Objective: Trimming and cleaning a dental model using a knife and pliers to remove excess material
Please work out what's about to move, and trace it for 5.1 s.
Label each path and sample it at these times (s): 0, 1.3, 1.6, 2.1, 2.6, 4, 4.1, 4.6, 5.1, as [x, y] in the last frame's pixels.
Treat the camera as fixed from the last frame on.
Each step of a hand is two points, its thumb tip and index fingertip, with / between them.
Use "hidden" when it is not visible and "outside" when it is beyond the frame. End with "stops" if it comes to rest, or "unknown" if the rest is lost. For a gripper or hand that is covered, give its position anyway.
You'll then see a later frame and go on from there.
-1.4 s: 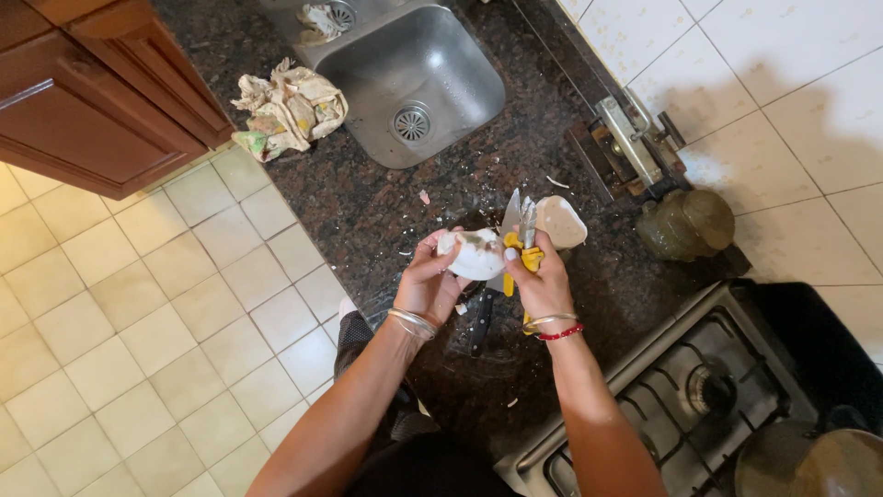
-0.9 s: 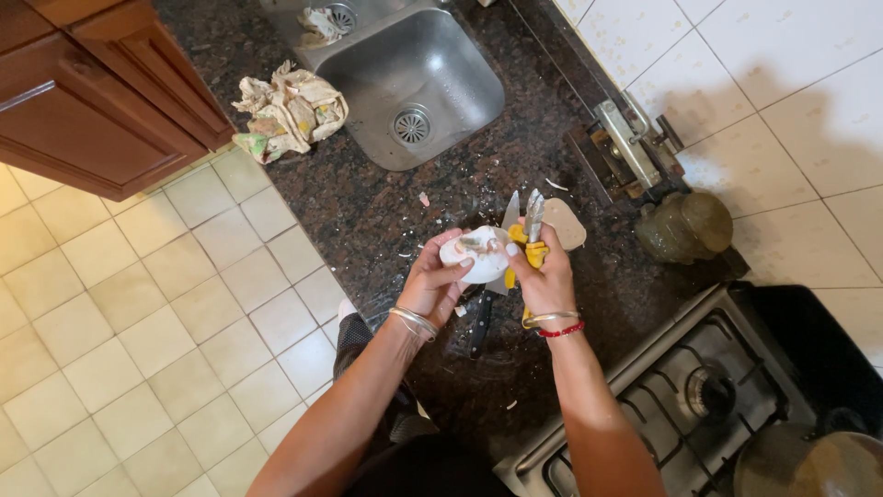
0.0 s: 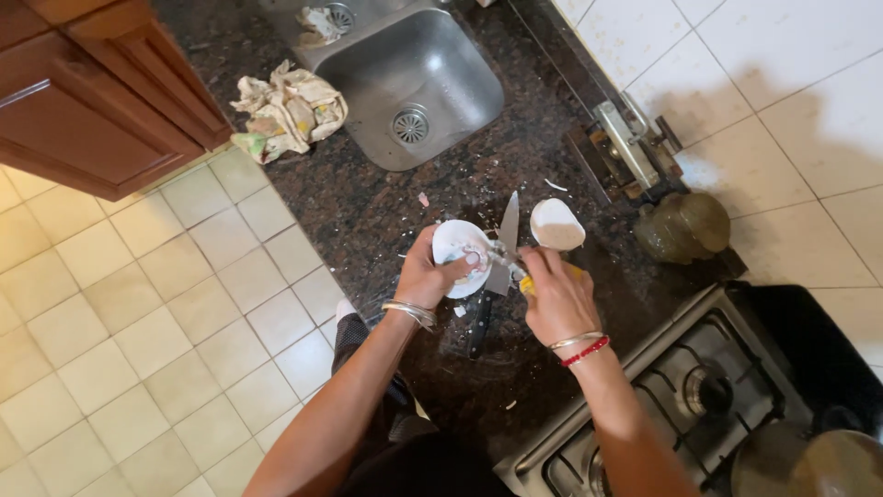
white plaster dental model with pink denture: [461, 257] [451, 262] [456, 265] [458, 265] [444, 267] stops
yellow-handled pliers: [527, 280] [517, 273] [535, 269] [526, 271] [532, 287] [539, 296] stops
black-handled kitchen knife: [499, 273] [499, 273] [499, 273] [499, 273] [499, 273] [469, 243] stops
left hand: [476, 260]/[453, 230] [455, 267]/[443, 227] [465, 269]/[454, 230] [467, 269]/[457, 234] [441, 268]/[447, 240] [445, 297]/[430, 234] [443, 297]/[430, 234] stops
right hand: [531, 299]/[518, 254] [525, 288]/[513, 262] [530, 290]/[512, 260] [521, 295]/[505, 263] [524, 298]/[551, 276] [453, 258]/[480, 260] stops

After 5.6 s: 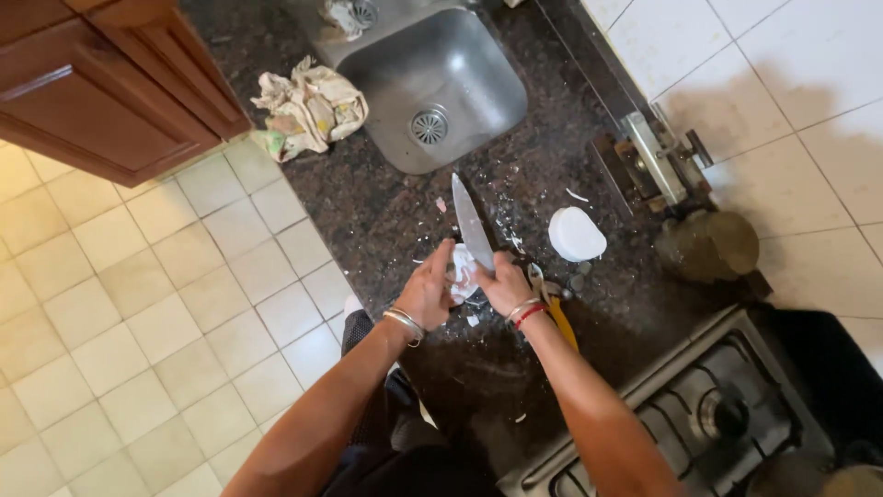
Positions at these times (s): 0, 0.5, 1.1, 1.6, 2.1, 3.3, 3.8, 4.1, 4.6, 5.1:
black-handled kitchen knife: [480, 250] [480, 250] [525, 250] [532, 282] [492, 260] [489, 257] [493, 257] [493, 254] [510, 256] [507, 272]
left hand: [447, 301]/[448, 243] [450, 301]/[447, 243] [452, 305]/[448, 241] [470, 301]/[447, 255] [463, 301]/[458, 254] [448, 288]/[464, 249] [449, 290]/[465, 246] [453, 292]/[464, 246] [454, 292]/[463, 246] [469, 301]/[457, 247]
right hand: [469, 269]/[490, 271] [479, 262]/[489, 277] [505, 259]/[532, 264] [543, 312]/[536, 294] [498, 278]/[505, 283] [491, 277]/[493, 281] [490, 273]/[488, 286] [491, 276]/[490, 283] [511, 283]/[509, 270] [495, 311]/[501, 280]

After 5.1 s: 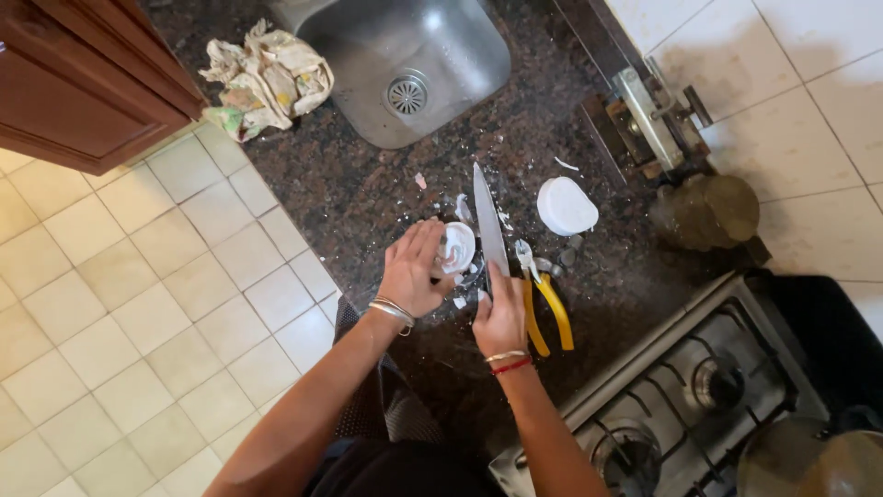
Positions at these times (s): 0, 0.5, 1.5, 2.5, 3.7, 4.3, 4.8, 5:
black-handled kitchen knife: [494, 253] [518, 319] [545, 315] [537, 325] [540, 316] [534, 304] [545, 301] [547, 301]
left hand: [455, 284]/[441, 228] [462, 268]/[458, 215] [477, 262]/[465, 223] [478, 263]/[462, 224] [478, 259]/[469, 224] [476, 271]/[469, 223] [448, 277]/[427, 225] [450, 276]/[422, 230]
right hand: [484, 293]/[489, 261] [539, 374]/[525, 336] [583, 362]/[558, 326] [561, 370]/[546, 338] [565, 360]/[550, 329] [562, 348]/[545, 320] [566, 348]/[557, 315] [567, 362]/[558, 320]

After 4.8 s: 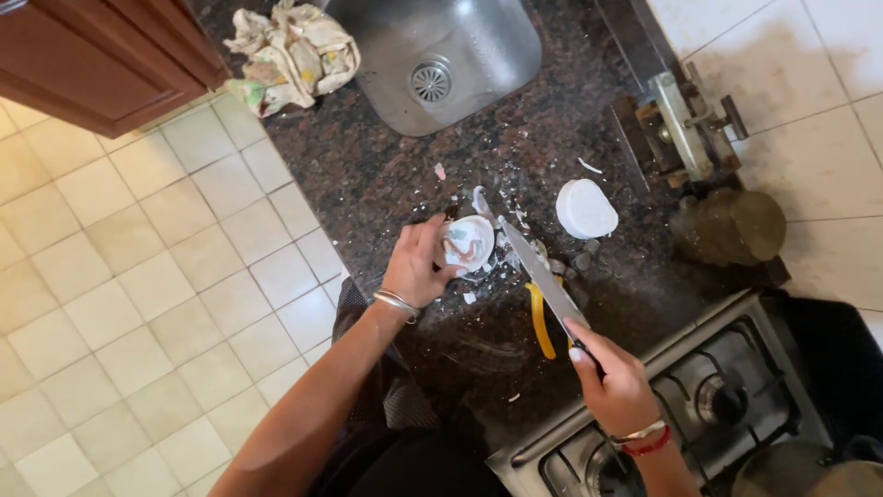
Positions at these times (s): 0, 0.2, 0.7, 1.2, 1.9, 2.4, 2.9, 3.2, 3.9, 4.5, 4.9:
white plaster dental model with pink denture: [468, 243] [464, 241] [462, 244] [477, 264] [460, 254] [460, 255] [465, 254] stops
yellow-handled pliers: [542, 300] [542, 300] [542, 300] [542, 300] [542, 300] [542, 300] [544, 288] [544, 290] [539, 266] [540, 269] [543, 274]
black-handled kitchen knife: [559, 304] [561, 305] [565, 299] [577, 287] [491, 256] [489, 254] [506, 237] stops
left hand: [460, 271]/[443, 217] [462, 270]/[437, 221] [448, 277]/[431, 228] [445, 281]/[512, 234] [463, 285]/[440, 222] [460, 281]/[445, 224] [471, 287]/[456, 221] [474, 299]/[462, 220] [466, 286]/[464, 226] stops
right hand: [576, 353]/[568, 319] [576, 367]/[570, 325] [596, 363]/[595, 327] [584, 351]/[561, 326] [495, 285]/[491, 283] [483, 290]/[488, 288] [525, 297]/[543, 268] [526, 311]/[568, 272] [542, 291]/[517, 250] [537, 302]/[517, 256] [526, 291]/[512, 261]

